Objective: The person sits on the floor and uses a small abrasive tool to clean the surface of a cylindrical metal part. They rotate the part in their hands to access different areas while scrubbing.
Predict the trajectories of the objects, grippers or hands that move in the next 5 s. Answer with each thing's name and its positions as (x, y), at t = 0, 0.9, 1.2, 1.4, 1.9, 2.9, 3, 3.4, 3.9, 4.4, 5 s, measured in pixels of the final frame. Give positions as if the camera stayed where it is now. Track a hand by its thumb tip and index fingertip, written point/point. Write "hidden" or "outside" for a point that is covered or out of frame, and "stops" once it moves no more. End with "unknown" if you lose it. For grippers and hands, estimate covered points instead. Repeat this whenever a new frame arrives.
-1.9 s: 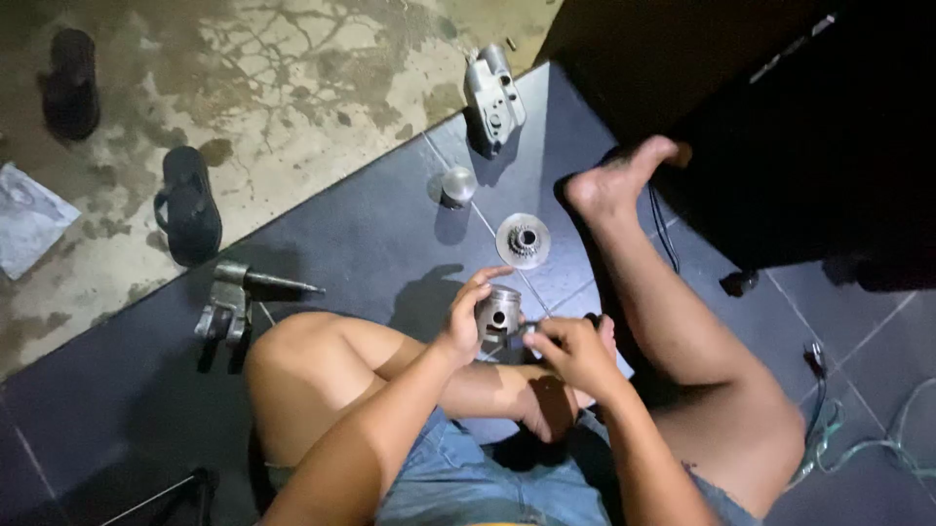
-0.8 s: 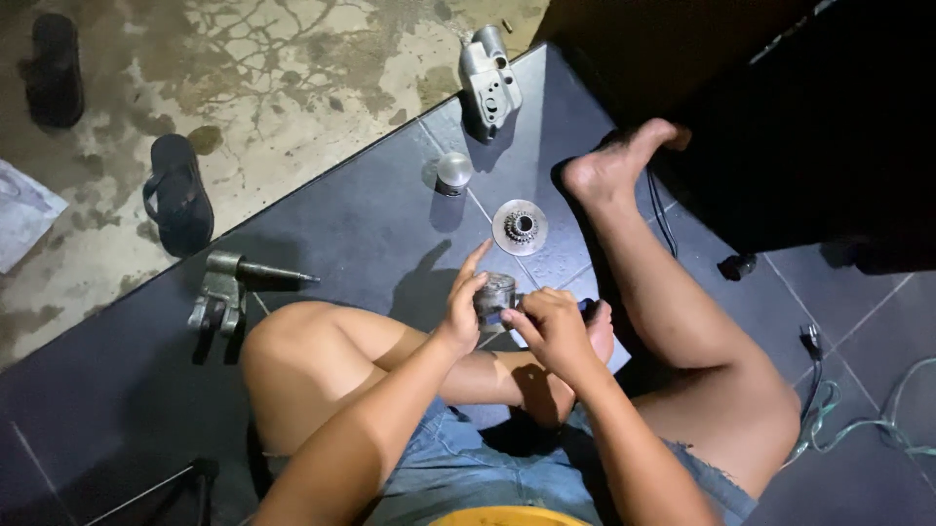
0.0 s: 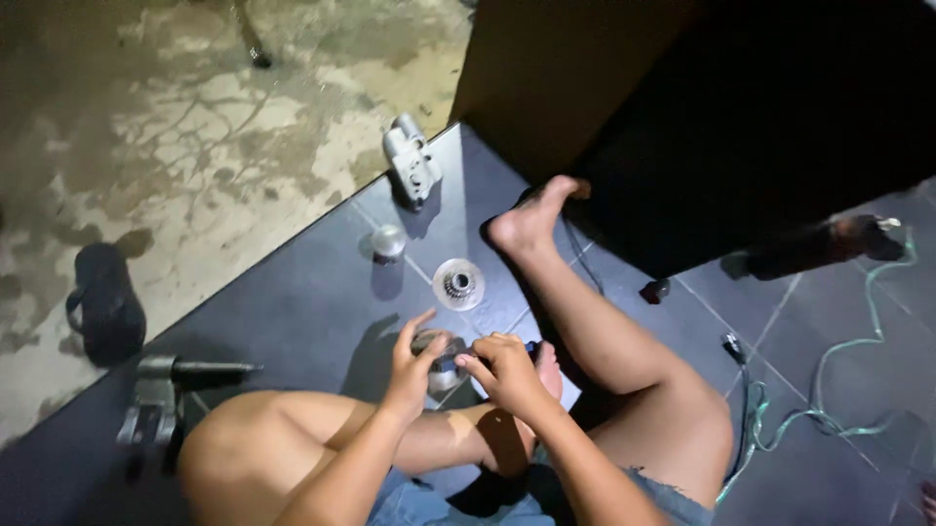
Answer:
left hand: (442, 339)/(435, 313) (435, 339)/(433, 319) (436, 339)/(430, 318) (438, 338)/(434, 318) (436, 343)/(436, 327) (428, 342)/(437, 331) (430, 342)/(437, 332) (429, 339)/(430, 318) (424, 332)/(437, 317) (439, 338)/(438, 309) (440, 347)/(445, 319)
right hand: (456, 363)/(483, 366) (450, 369)/(479, 370) (460, 355)/(481, 358) (458, 358)/(481, 361) (453, 372)/(479, 370) (451, 368)/(475, 368) (453, 368)/(476, 366) (469, 349)/(482, 349) (453, 363)/(474, 359) (476, 351)/(492, 349) (471, 354)/(488, 354)

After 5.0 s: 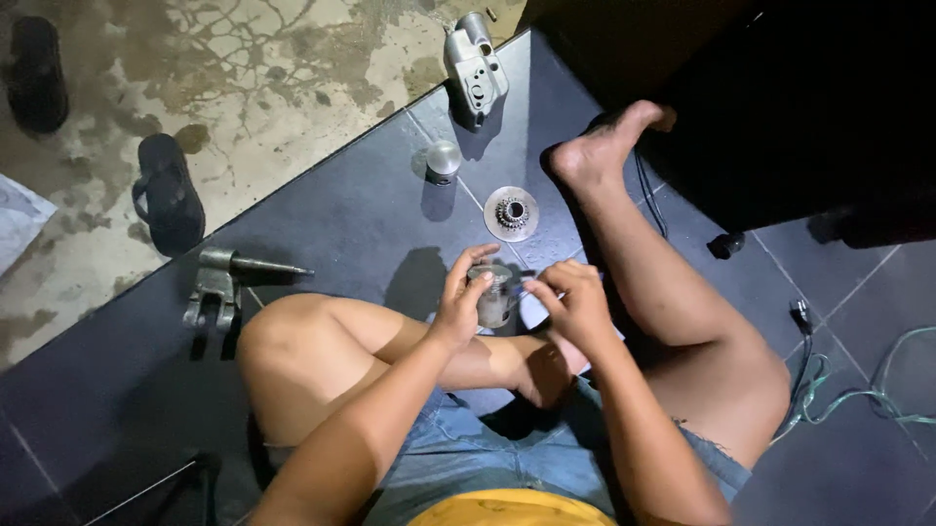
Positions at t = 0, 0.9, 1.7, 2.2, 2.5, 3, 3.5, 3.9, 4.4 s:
small blue abrasive tool: (556, 279) (550, 290) (540, 286) (545, 291) (545, 287) (540, 291) (541, 287) (531, 292) (546, 282)
left hand: (489, 278)/(496, 250) (481, 272)/(499, 249) (493, 286)/(504, 250) (496, 293)/(500, 250) (492, 291)/(501, 254) (494, 290)/(503, 257) (489, 277)/(486, 233) (488, 280)/(493, 246) (484, 284)/(485, 254)
right hand: (522, 289)/(539, 291) (517, 296)/(536, 297) (519, 289)/(531, 295) (525, 286)/(532, 298) (522, 284)/(532, 294) (517, 293)/(521, 301) (519, 285)/(526, 292) (510, 292)/(518, 290) (518, 280)/(529, 281)

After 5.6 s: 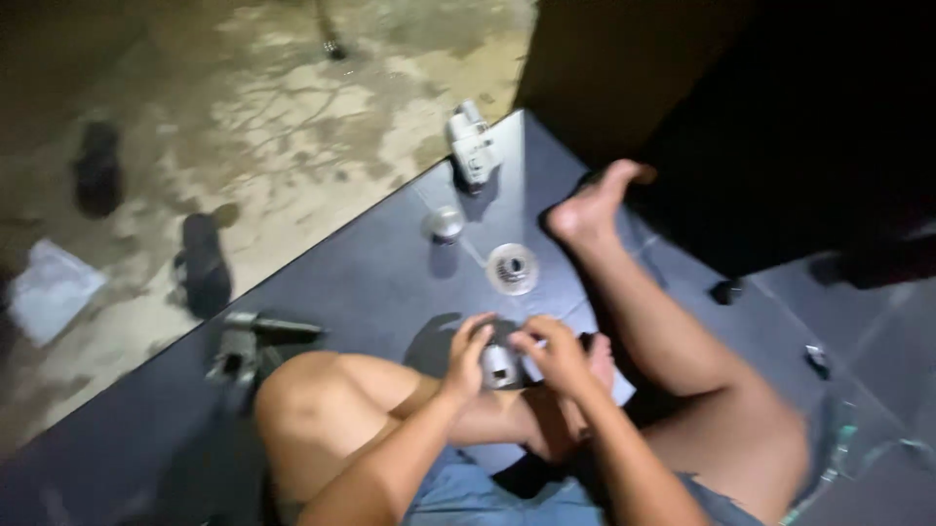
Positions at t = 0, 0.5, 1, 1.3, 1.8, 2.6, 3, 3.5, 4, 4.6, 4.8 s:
left hand: (485, 329)/(492, 315) (483, 326)/(491, 316) (472, 312)/(493, 323) (476, 312)/(496, 325) (477, 313)/(495, 322) (488, 323)/(493, 305) (482, 326)/(491, 314) (478, 322)/(488, 312) (475, 323)/(493, 315) (481, 325)/(494, 316) (483, 326)/(497, 318)

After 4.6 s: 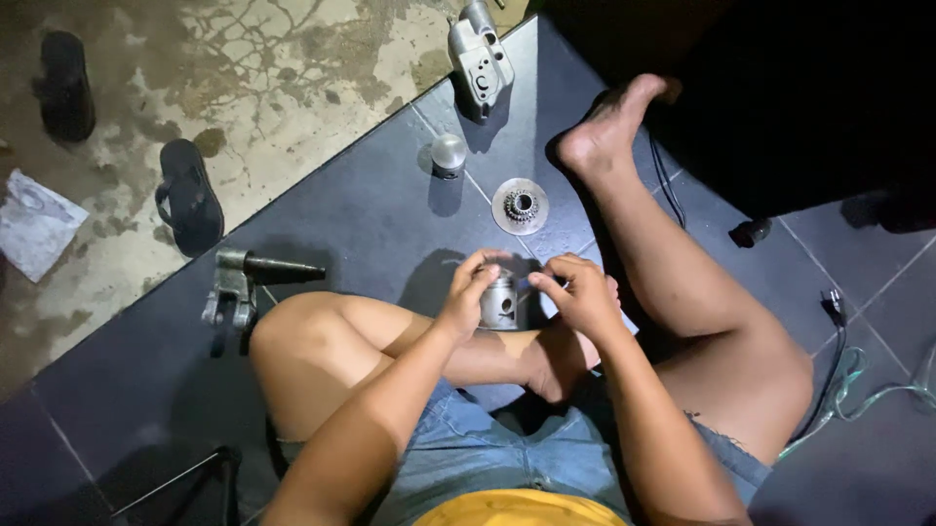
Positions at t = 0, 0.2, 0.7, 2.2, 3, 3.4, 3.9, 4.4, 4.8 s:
left hand: (493, 268)/(507, 259) (496, 270)/(510, 262) (492, 267)/(507, 258) (486, 269)/(491, 237) (487, 272)/(501, 249) (488, 273)/(500, 255) (491, 273)/(500, 256) (489, 267)/(499, 250) (484, 261)/(497, 248)

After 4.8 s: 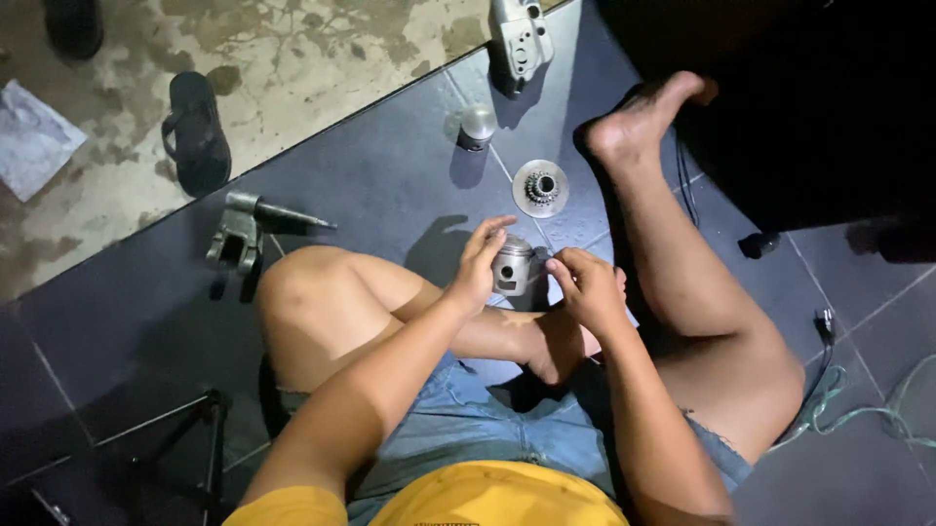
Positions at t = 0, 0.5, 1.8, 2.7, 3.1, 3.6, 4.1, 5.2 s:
left hand: (501, 233)/(515, 222) (510, 239)/(524, 240) (504, 237)/(515, 215) (516, 248)/(515, 216) (513, 247)/(517, 219) (518, 256)/(526, 228) (522, 254)/(531, 229) (507, 247)/(521, 224)

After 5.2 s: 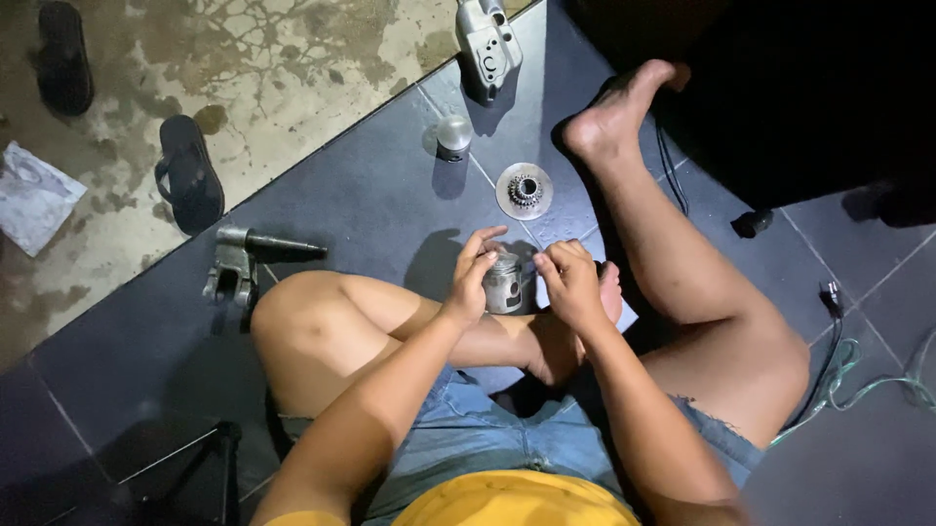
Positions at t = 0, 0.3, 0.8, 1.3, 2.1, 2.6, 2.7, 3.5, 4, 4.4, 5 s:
small blue abrasive tool: (554, 262) (552, 259) (549, 258) (547, 263) (549, 260) (541, 257) (552, 259) (541, 255) (551, 283) (561, 271) (548, 283)
right hand: (533, 258)/(548, 267) (532, 261)/(542, 267) (528, 256)/(535, 259) (527, 262)/(537, 265) (530, 256)/(539, 259) (520, 264)/(528, 263) (526, 258)/(534, 260) (517, 262)/(530, 261) (508, 288)/(522, 286) (524, 278)/(542, 279) (514, 292)/(531, 288)

